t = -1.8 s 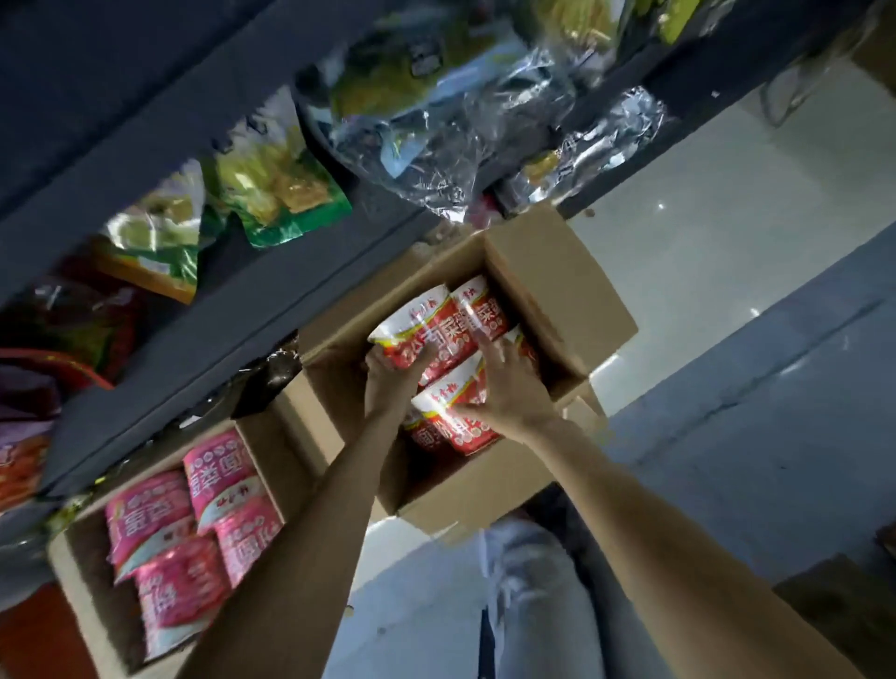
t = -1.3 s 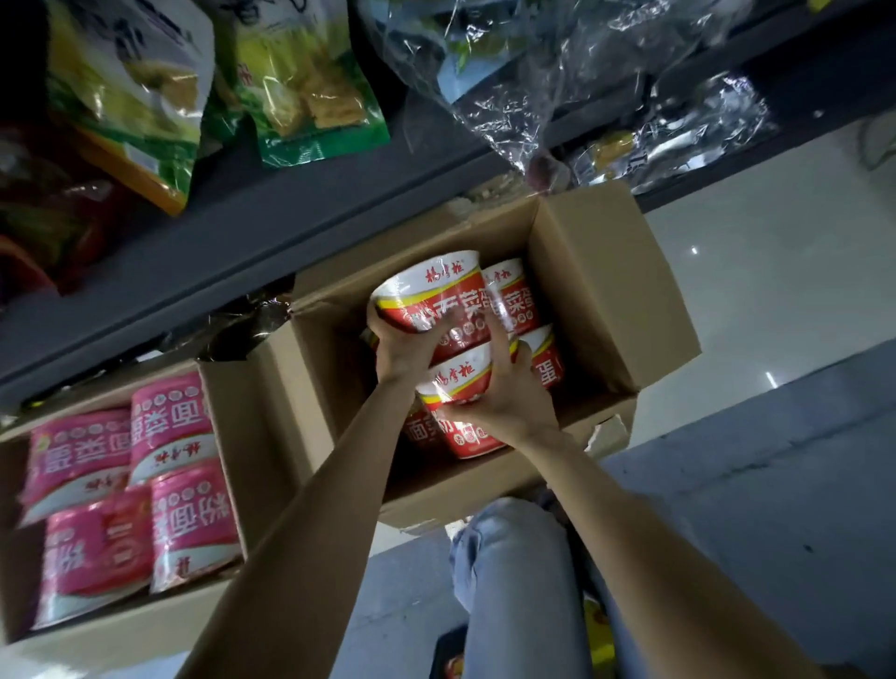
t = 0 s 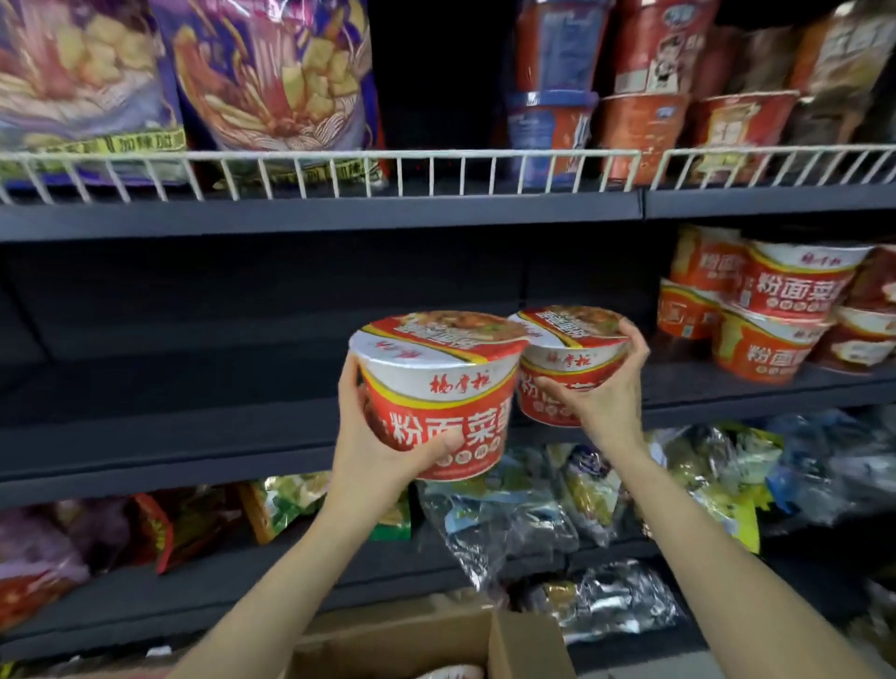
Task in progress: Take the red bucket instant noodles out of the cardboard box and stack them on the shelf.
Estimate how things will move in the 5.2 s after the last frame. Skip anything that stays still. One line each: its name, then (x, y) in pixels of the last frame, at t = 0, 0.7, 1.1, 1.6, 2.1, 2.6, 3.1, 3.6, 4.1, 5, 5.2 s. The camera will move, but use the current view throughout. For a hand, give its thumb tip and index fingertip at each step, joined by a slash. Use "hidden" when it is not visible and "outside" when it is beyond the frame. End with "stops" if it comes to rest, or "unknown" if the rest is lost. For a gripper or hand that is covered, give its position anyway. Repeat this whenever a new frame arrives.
red instant noodle bucket: (441, 395) (624, 289) (594, 268) (597, 279) stops
red instant noodle bucket: (567, 364) (609, 361) (570, 325) (565, 318) stops
red instant noodle bucket: outside outside outside outside outside outside outside (484, 670) (563, 646) (602, 626) (637, 546)
red instant noodle bucket: outside outside outside outside outside outside outside outside outside outside (454, 598)
left hand: (464, 435)/(369, 343) (613, 294)/(575, 266) (538, 385)/(527, 368) (511, 400)/(508, 384) outside/(316, 648) outside outside outside/(343, 677) outside outside/(374, 603) (471, 673)/(397, 523)
right hand: (535, 381)/(615, 317) (608, 375)/(640, 312) (583, 327)/(588, 287) (583, 382)/(579, 369) outside/(445, 650) outside/(386, 666) outside/(390, 657) outside/(523, 620) (543, 666)/(611, 612) (579, 649)/(679, 615) (619, 584)/(758, 544)

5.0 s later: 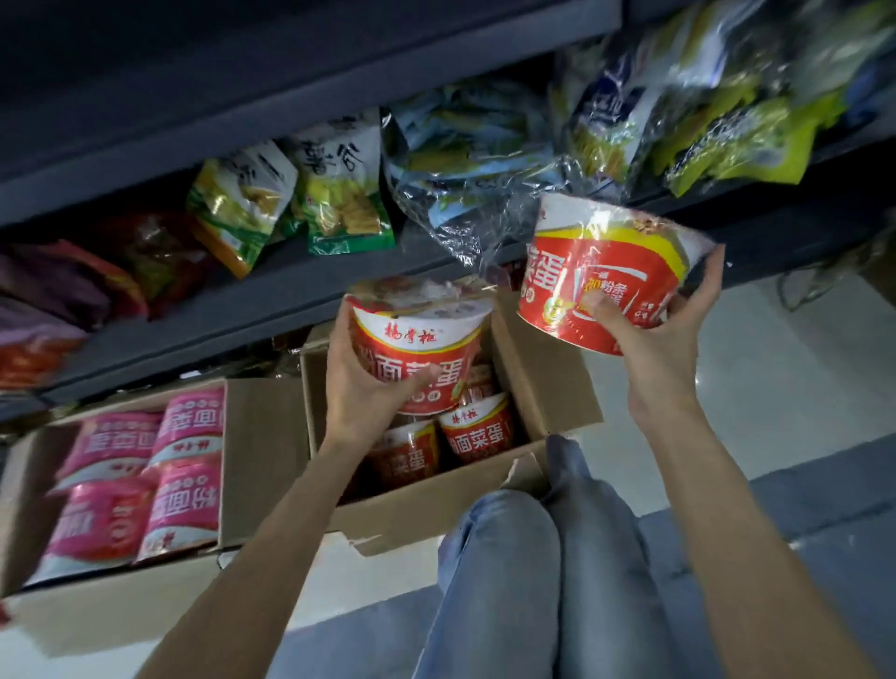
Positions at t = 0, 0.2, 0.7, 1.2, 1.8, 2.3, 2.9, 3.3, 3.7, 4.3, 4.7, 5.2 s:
red instant noodle bucket: (609, 276) (721, 123) outside outside hidden hidden hidden hidden hidden hidden hidden hidden
red instant noodle bucket: (417, 350) (409, 243) outside outside outside stops
red instant noodle bucket: (403, 452) (403, 452) (403, 452) (403, 452) (403, 452) (403, 452) (403, 452) (400, 445) (397, 430) (511, 338) (570, 306) (574, 316)
red instant noodle bucket: (477, 428) (477, 428) (477, 428) (477, 428) (477, 428) (477, 428) (477, 428) (477, 428) (477, 428) (477, 428) (457, 441) (459, 385)
cardboard box for red noodles: (434, 413) (434, 413) (434, 413) (434, 413) (434, 413) (434, 413) (469, 420) (475, 415) (466, 407) (435, 417) stops
left hand: (438, 369)/(351, 297) (444, 321)/(303, 160) outside outside (398, 236)/(406, 236) (326, 393)/(307, 392) (340, 412)/(333, 400) (342, 415)/(335, 399) (335, 403)/(325, 391) (422, 391)/(418, 361) (471, 419)/(465, 406) (433, 376)/(435, 366)
right hand: (584, 292)/(712, 239) (665, 166)/outside outside outside (506, 227)/(499, 222) (430, 401)/(431, 376) (428, 417)/(425, 420) (377, 455)/(428, 394) (384, 442)/(404, 381) (497, 347)/(560, 291) (564, 314)/(627, 287) (551, 322)/(634, 281)

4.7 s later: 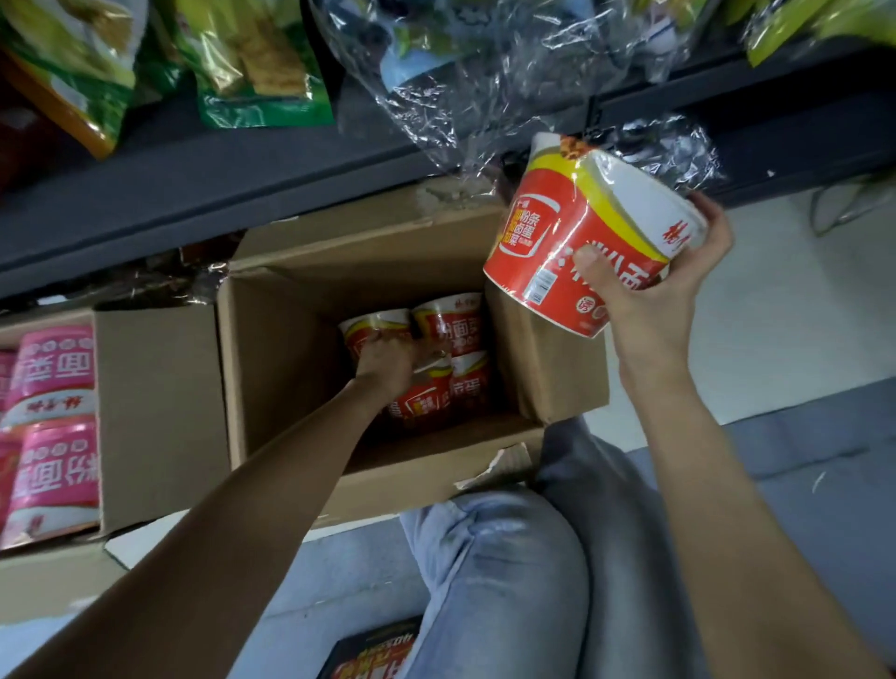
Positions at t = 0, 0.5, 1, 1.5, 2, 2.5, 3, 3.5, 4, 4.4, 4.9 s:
red instant noodle bucket: (595, 238) (628, 276) hidden hidden hidden hidden hidden hidden hidden hidden hidden
red instant noodle bucket: (420, 391) (416, 353) hidden hidden hidden hidden hidden hidden hidden hidden hidden
cardboard box for red noodles: (392, 357) (392, 357) (392, 357) (392, 357) (392, 357) (392, 357) (392, 357) (392, 357) (419, 364) (496, 390) (606, 428)
left hand: (438, 365)/(432, 346) (380, 329)/(385, 312) unknown
right hand: (580, 247)/(680, 207) (566, 266)/(712, 201) unknown

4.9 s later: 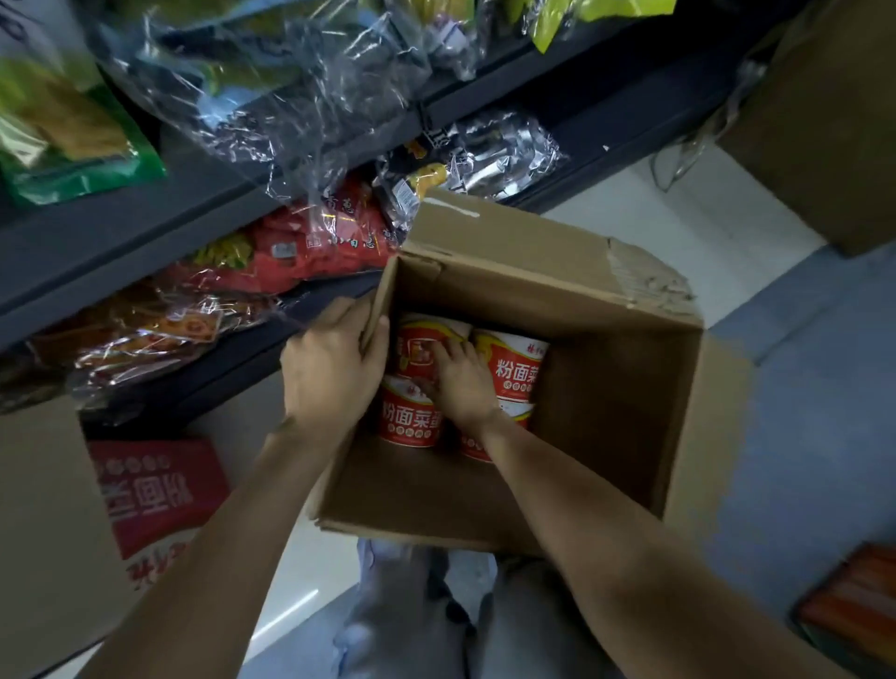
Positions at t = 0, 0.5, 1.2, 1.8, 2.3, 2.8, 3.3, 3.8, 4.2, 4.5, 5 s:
red instant noodle bucket: (410, 413) (414, 402) (442, 364) hidden hidden hidden hidden hidden hidden hidden hidden
red instant noodle bucket: (427, 346) (427, 346) (427, 346) (427, 346) (427, 346) (427, 346) (427, 346) (430, 337) (441, 325) (390, 266) hidden
cardboard box for red noodles: (518, 392) (503, 332) (464, 359) hidden hidden hidden (506, 336) (512, 315) (474, 337) (431, 274) (431, 274)
left hand: (379, 316)/(367, 326) (396, 275)/(380, 290) (332, 297)/(310, 279) unknown
right hand: (419, 377)/(431, 340) (429, 380)/(430, 367) (458, 321)/(455, 314) unknown

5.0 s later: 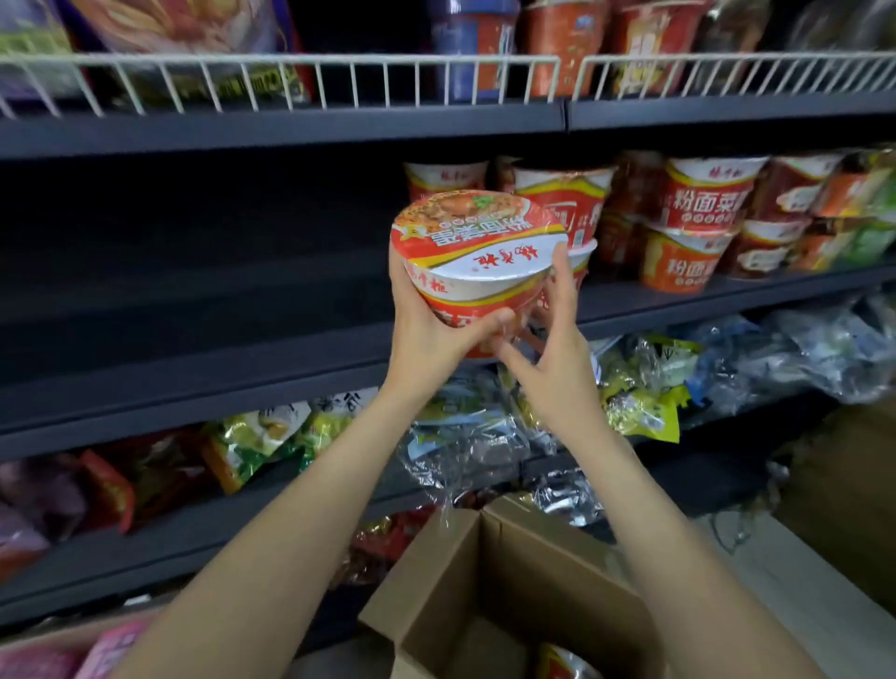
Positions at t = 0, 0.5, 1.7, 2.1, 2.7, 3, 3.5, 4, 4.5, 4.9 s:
red instant noodle bucket: (476, 256) (465, 218) hidden hidden hidden hidden (468, 226) stops
red instant noodle bucket: (564, 664) hidden outside (561, 675) (560, 668) (547, 621) (464, 412) (355, 291) (346, 268) (346, 268)
cardboard box for red noodles: (518, 599) (518, 599) (574, 648) (579, 650) (578, 648) (549, 656) outside outside outside (526, 646)
left hand: (510, 310)/(416, 238) (438, 256)/(441, 230) (505, 579)/(500, 568) (505, 582)/(496, 571) (498, 575)/(490, 562) (486, 572)/(472, 546) (476, 467)/(405, 392) (351, 308)/(322, 291) (371, 402)/(387, 399) (451, 580)/(439, 547)
right hand: (491, 333)/(563, 240) (482, 265)/(508, 201) outside/(581, 647) unknown

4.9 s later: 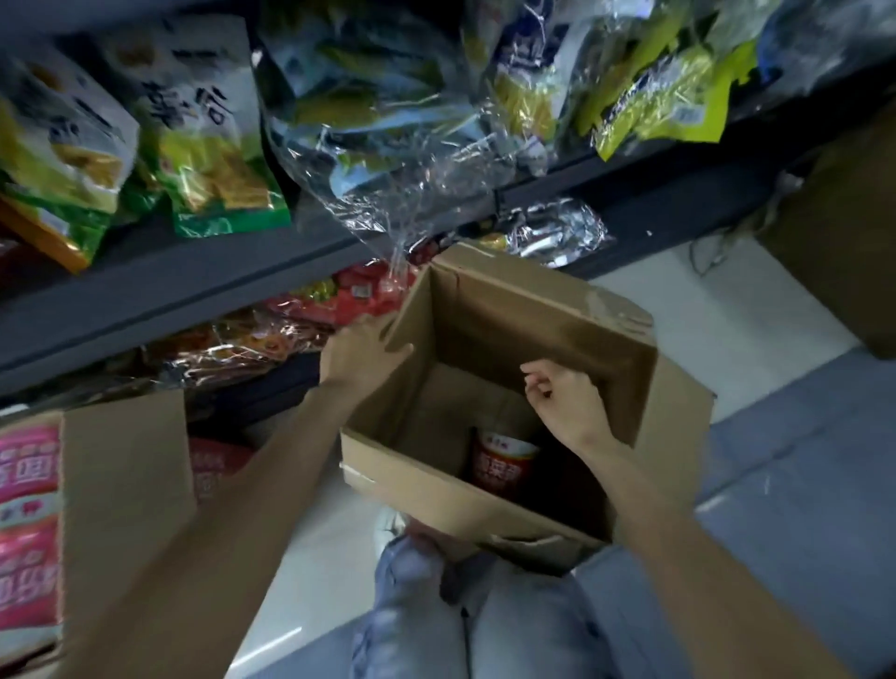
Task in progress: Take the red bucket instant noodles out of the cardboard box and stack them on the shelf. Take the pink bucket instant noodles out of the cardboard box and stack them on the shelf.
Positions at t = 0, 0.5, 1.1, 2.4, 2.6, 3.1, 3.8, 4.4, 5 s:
red instant noodle bucket: (501, 462) (528, 466) (531, 444) (580, 402) (608, 411) hidden hidden hidden hidden
cardboard box for red noodles: (511, 406) (610, 428) (603, 414) (562, 409) (489, 391) stops
cardboard box of pink noodles: (70, 532) (70, 532) (70, 532) (70, 532) (70, 532) (70, 532) (70, 532) (70, 532) outside
left hand: (413, 344)/(393, 309) (534, 363)/(526, 354) (524, 355)/(521, 343) (470, 341)/(459, 331) (456, 391)/(408, 299) unknown
right hand: (531, 384)/(520, 370) (540, 444)/(545, 429) (514, 442)/(548, 413) (556, 442)/(571, 398) (570, 441)/(592, 372) unknown

